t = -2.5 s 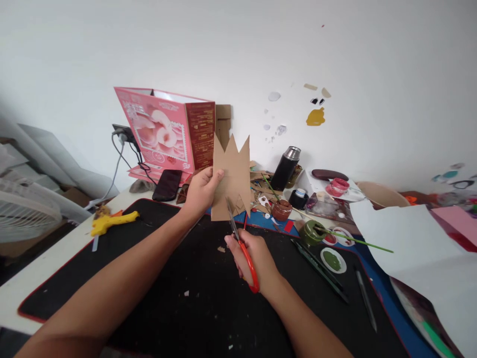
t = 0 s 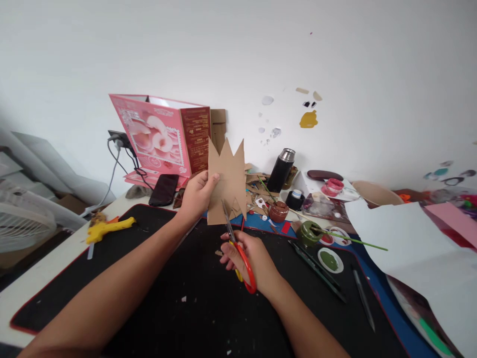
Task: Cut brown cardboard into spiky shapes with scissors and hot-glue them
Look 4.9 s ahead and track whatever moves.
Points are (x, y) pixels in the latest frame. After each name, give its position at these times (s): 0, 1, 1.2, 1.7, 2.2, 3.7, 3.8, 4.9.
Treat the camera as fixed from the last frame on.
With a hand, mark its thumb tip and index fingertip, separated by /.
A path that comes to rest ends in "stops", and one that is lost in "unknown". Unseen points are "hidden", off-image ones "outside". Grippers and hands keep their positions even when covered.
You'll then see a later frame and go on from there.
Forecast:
right hand: (217, 241)/(219, 240) (224, 240)/(235, 255) (226, 240)/(235, 255) (221, 243)/(228, 254) (212, 248)/(220, 245) (225, 241)/(233, 256) (225, 241)/(232, 255) (206, 261)/(220, 245)

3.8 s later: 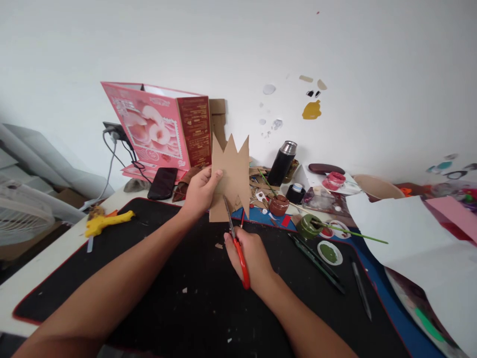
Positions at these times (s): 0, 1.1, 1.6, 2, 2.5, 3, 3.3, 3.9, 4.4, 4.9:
right hand: (225, 234)/(232, 248) (206, 255)/(220, 238) (205, 256)/(217, 233) (214, 240)/(221, 242) (218, 237)/(224, 245) (219, 236)/(224, 246) (221, 236)/(225, 248) (225, 235)/(229, 249) stops

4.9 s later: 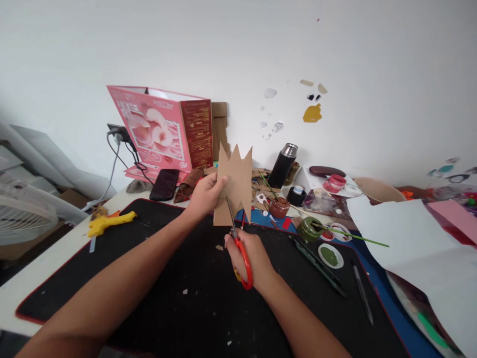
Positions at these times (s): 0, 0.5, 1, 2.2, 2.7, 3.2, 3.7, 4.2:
spiky brown cardboard piece: (234, 184) (179, 143) (208, 155) (203, 154) (203, 155) (210, 161) stops
scissors with red and yellow handles: (238, 243) (232, 245) (231, 244) (229, 245) (230, 246) (233, 244) stops
left hand: (233, 175)/(230, 184) (178, 141)/(177, 148) (202, 152)/(197, 157) (196, 150)/(190, 157) (197, 152)/(191, 159) (205, 157)/(199, 163) (205, 157)/(200, 157) (206, 157)/(198, 161)
right hand: (226, 236)/(229, 250) (219, 243)/(220, 251) (205, 256)/(215, 241) (201, 261)/(212, 238) (201, 262)/(211, 238) (206, 252)/(214, 234) (211, 246)/(214, 234) (214, 242)/(214, 234)

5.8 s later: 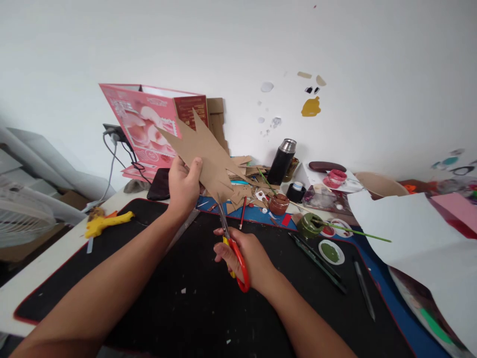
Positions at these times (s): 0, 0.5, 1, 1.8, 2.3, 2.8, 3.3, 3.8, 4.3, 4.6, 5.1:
right hand: (209, 242)/(211, 234) (209, 243)/(212, 233) (210, 241)/(212, 233) (215, 234)/(218, 244) (218, 234)/(221, 247) (221, 236)/(223, 248) (217, 237)/(221, 249) (202, 258)/(213, 238) (211, 241)/(215, 238) (216, 234)/(218, 239) (221, 230)/(226, 247)

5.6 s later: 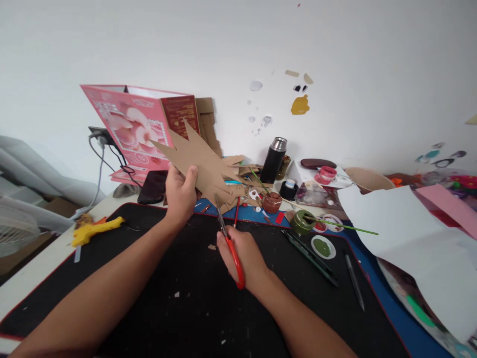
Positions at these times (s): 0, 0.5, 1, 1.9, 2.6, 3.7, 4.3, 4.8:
left hand: (195, 165)/(191, 164) (195, 165)/(191, 164) (193, 162)/(189, 165) (205, 166)/(199, 171) (202, 168)/(200, 166) stops
right hand: (216, 234)/(222, 248) (216, 234)/(220, 247) (202, 245)/(211, 239) (211, 233)/(219, 246) (215, 235)/(217, 246) (205, 240)/(214, 245) (200, 248)/(210, 234) (210, 233)/(213, 236)

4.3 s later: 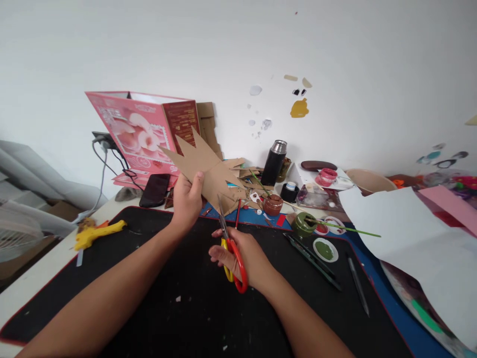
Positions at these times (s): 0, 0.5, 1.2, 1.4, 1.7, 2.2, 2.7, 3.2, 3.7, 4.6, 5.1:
spiky brown cardboard piece: (206, 170) (206, 171) (207, 173) (207, 173) (209, 174) (210, 174) (210, 172) (213, 176) stops
right hand: (201, 252)/(212, 237) (211, 236)/(214, 239) (219, 231)/(226, 249) (220, 232)/(226, 249) (220, 233)/(227, 249) (219, 235)/(227, 249) (210, 242)/(216, 236) (218, 231)/(223, 245) (221, 229)/(226, 246) (223, 232)/(229, 247) (213, 235)/(219, 243)

